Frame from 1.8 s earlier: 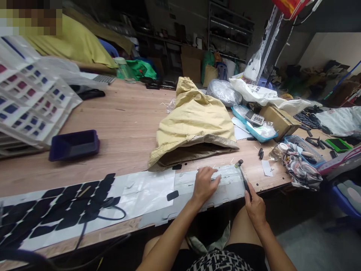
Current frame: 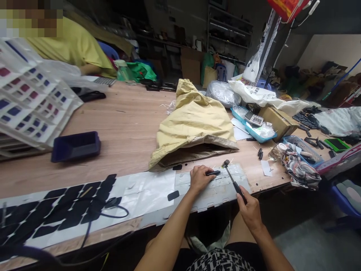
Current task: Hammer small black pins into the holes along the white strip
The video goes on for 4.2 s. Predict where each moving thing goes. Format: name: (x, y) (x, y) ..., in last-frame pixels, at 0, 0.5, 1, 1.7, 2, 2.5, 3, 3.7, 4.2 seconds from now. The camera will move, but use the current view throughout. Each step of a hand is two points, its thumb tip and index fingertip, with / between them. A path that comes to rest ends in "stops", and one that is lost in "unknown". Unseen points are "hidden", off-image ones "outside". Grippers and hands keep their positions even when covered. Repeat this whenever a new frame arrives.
small hammer with black grip: (235, 182) (229, 185) (245, 179) (247, 181) (246, 180) (246, 181) (246, 182) (243, 182) (228, 186)
small black oblong part: hidden hidden hidden hidden hidden hidden (217, 155) (213, 175) (212, 174)
left hand: (215, 175)/(214, 172) (216, 175)/(215, 172) (215, 175)/(215, 173) (216, 226)/(220, 215) (216, 179)/(217, 174) (216, 149)/(214, 148) (216, 157)/(216, 155) (213, 177)/(213, 174) (213, 176)/(214, 174)
right hand: (240, 195)/(239, 186) (235, 198)/(232, 188) (248, 192)/(247, 183) (249, 193)/(250, 184) (249, 194)/(249, 184) (249, 193)/(249, 184) (249, 193)/(249, 184) (246, 195)/(245, 185) (235, 200)/(232, 189)

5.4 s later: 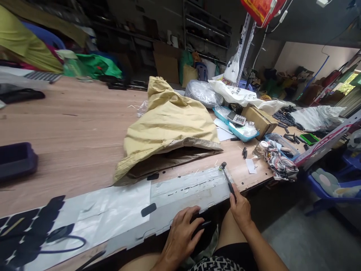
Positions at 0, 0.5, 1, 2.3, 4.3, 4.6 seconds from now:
small hammer with black grip: (229, 181) (229, 181) (229, 181) (215, 187) (233, 180) (234, 180)
left hand: (201, 231)/(205, 222) (176, 161)/(175, 158) (178, 154)/(175, 151) (197, 180)/(197, 178) unknown
right hand: (233, 195)/(232, 184) (233, 193)/(233, 183) (232, 194)/(232, 184) (222, 199)/(219, 190) (236, 192)/(237, 183) (236, 192)/(237, 183)

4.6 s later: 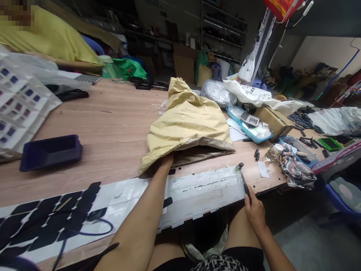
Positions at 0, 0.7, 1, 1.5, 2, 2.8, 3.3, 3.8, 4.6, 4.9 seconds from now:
small hammer with black grip: (245, 183) (245, 183) (245, 184) (233, 188) (229, 189) (246, 183) (246, 183) (246, 182) (246, 183) (231, 187)
small black oblong part: hidden (212, 180) (211, 176) (213, 177) (212, 177) (213, 179) (211, 215) hidden hidden hidden
right hand: (248, 196)/(248, 186) (248, 196)/(248, 186) (248, 196)/(248, 186) (238, 202)/(236, 191) (235, 204)/(232, 192) (249, 195)/(249, 185) (248, 195)/(249, 185) (248, 196)/(248, 186) (248, 196)/(248, 186) (237, 202)/(234, 190)

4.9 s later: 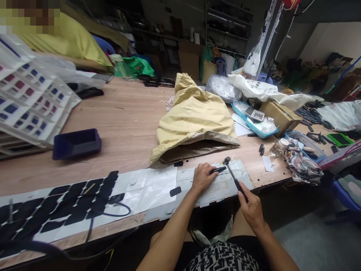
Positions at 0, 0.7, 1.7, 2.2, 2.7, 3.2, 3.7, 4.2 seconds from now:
small hammer with black grip: (236, 179) (230, 183) (250, 175) stops
left hand: (217, 171)/(218, 169) (217, 171)/(219, 169) (216, 219)/(220, 216) (191, 151)/(187, 148) unknown
right hand: (242, 193)/(239, 182) (238, 195)/(234, 184) (253, 188)/(253, 179) stops

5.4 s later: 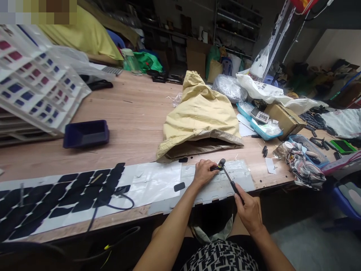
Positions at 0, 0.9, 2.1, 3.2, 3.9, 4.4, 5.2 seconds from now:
small hammer with black grip: (232, 181) (252, 179) (251, 179) (247, 180) (231, 182) (253, 177) (252, 177)
small black oblong part: (216, 168) (219, 177) hidden hidden hidden hidden hidden
left hand: (218, 170)/(219, 168) (220, 179)/(220, 176) unknown
right hand: (238, 195)/(235, 184) (254, 190)/(254, 181) (253, 190)/(254, 182) (249, 193)/(249, 182) (238, 196)/(235, 185) (255, 188)/(255, 179) (254, 189)/(255, 180)

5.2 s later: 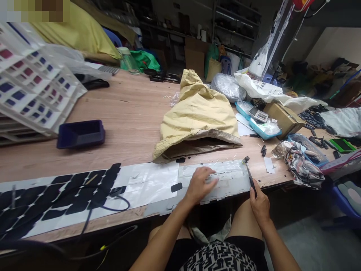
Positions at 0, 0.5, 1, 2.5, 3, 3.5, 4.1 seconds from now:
small hammer with black grip: (250, 177) (250, 177) (251, 177) (234, 181) (244, 177) (250, 177) (250, 177)
small black oblong part: hidden hidden hidden (218, 169) (220, 168) (224, 191) hidden
left hand: (215, 179)/(216, 174) (202, 135)/(192, 137) unknown
right hand: (253, 189)/(253, 180) (252, 189)/(253, 180) (253, 189)/(253, 180) (239, 195)/(236, 184) (247, 190)/(246, 180) (252, 189)/(253, 180) (252, 189)/(253, 180)

